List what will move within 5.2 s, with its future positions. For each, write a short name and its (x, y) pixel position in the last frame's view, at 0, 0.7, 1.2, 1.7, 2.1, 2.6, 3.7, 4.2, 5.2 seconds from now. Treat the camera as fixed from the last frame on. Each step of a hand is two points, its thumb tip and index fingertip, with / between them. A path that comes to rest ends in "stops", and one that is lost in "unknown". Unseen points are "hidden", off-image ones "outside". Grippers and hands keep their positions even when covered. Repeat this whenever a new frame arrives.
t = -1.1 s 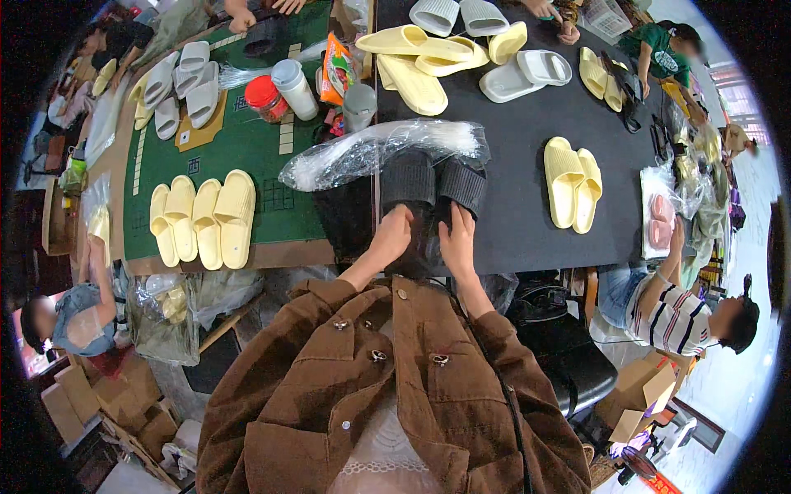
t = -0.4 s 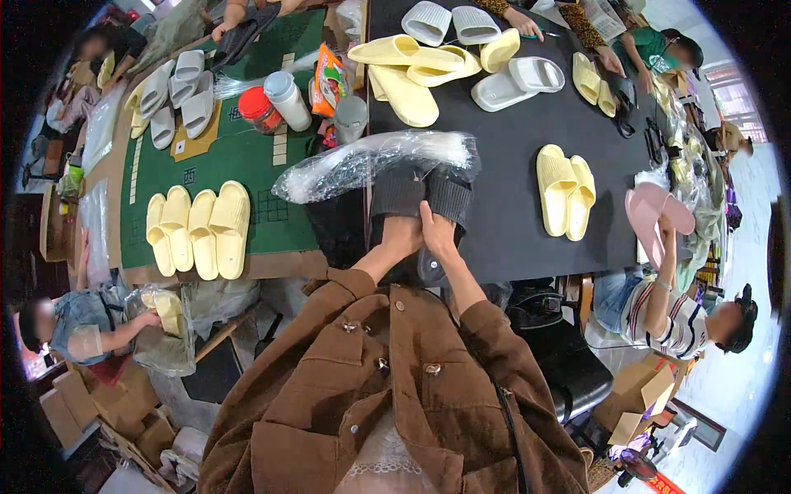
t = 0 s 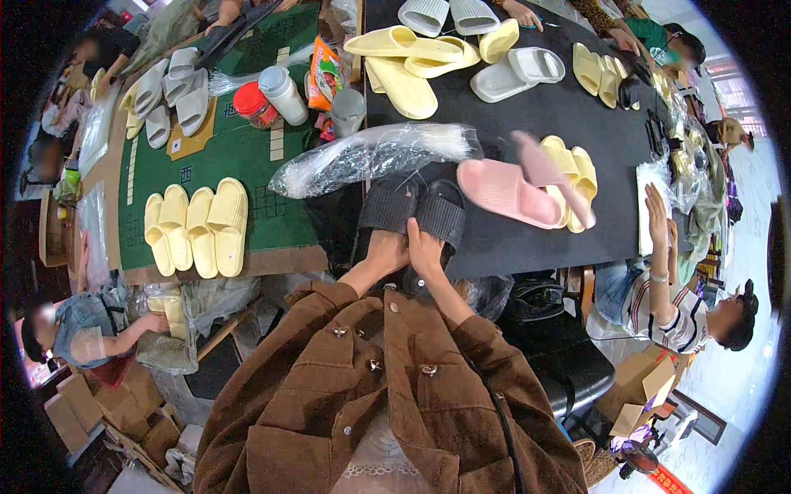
pink slipper: (550, 175) (550, 175) (550, 175) (550, 175) (550, 175) (550, 175) (541, 205) (534, 206) (493, 245)
left hand: (418, 237)/(410, 200) (418, 229)/(411, 200) (418, 245)/(411, 220) (420, 232)/(410, 199) (421, 231)/(411, 193) (422, 237)/(405, 211) (437, 229)/(441, 203) stops
right hand: (412, 221)/(419, 215) (409, 235)/(417, 235) (402, 239)/(415, 229) (405, 255)/(419, 236) (446, 192)/(447, 186) (418, 183)/(417, 185) (558, 203)/(554, 200) (541, 207)/(543, 210) (505, 248)/(508, 221)

